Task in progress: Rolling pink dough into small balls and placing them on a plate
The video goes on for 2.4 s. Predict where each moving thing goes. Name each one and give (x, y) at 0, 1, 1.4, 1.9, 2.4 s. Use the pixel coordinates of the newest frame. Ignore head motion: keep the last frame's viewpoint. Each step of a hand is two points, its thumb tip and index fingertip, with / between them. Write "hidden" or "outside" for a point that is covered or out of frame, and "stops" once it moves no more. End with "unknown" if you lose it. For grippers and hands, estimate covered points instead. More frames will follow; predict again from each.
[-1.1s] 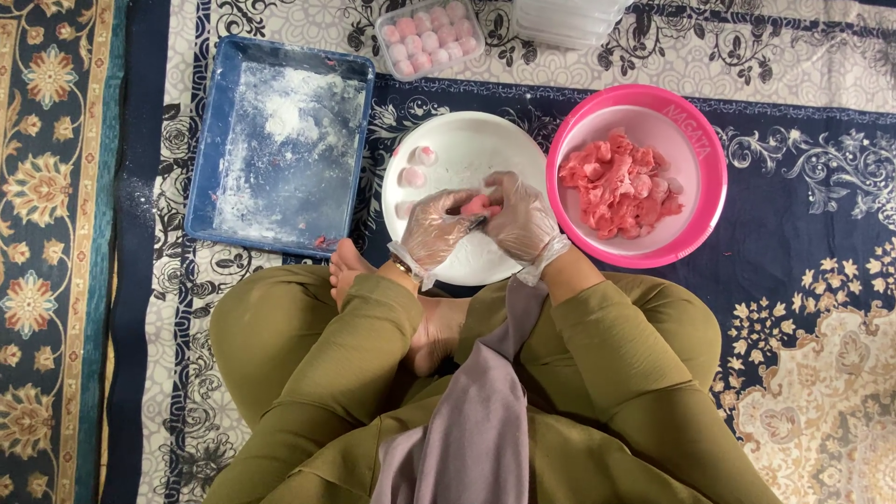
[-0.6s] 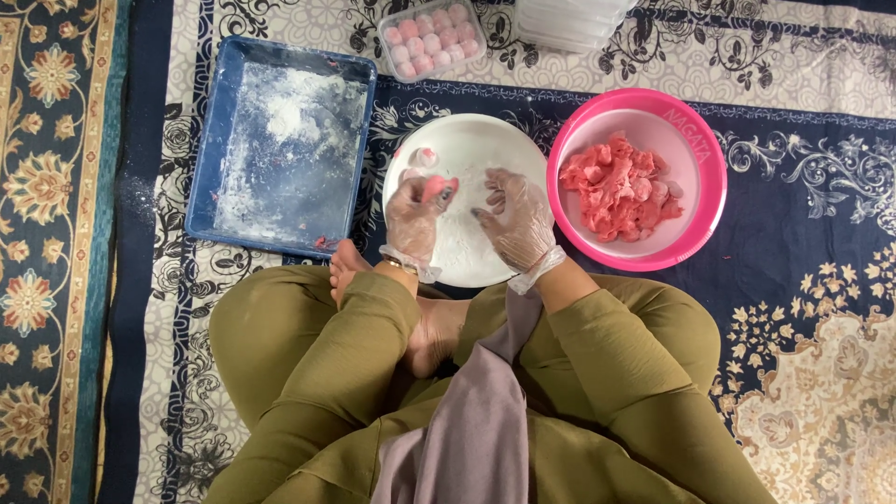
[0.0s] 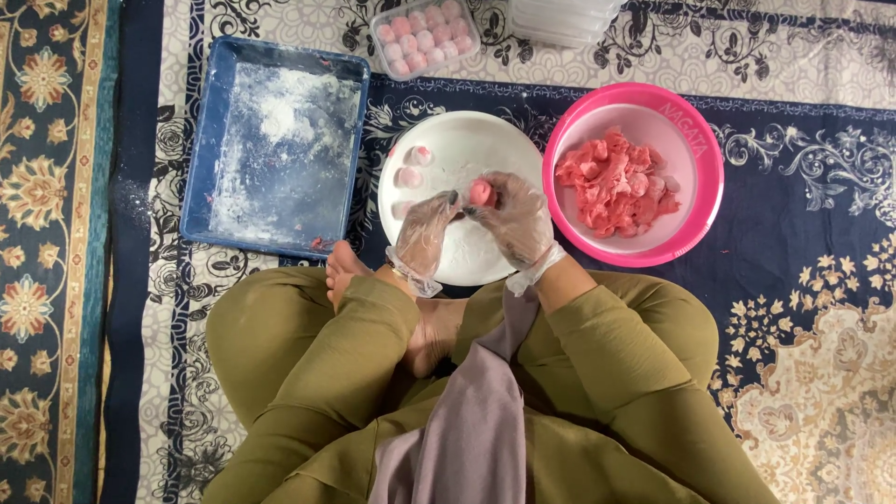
small piece of pink dough: (480, 193) (467, 202) (469, 193) (470, 200) (457, 190)
left hand: (457, 203)/(467, 198) (476, 195)/(470, 188) (465, 197)/(453, 186) (457, 190)/(450, 178) (465, 198)/(447, 181)
right hand: (457, 194)/(466, 183) (467, 220)/(461, 194) (475, 201)/(479, 180) stops

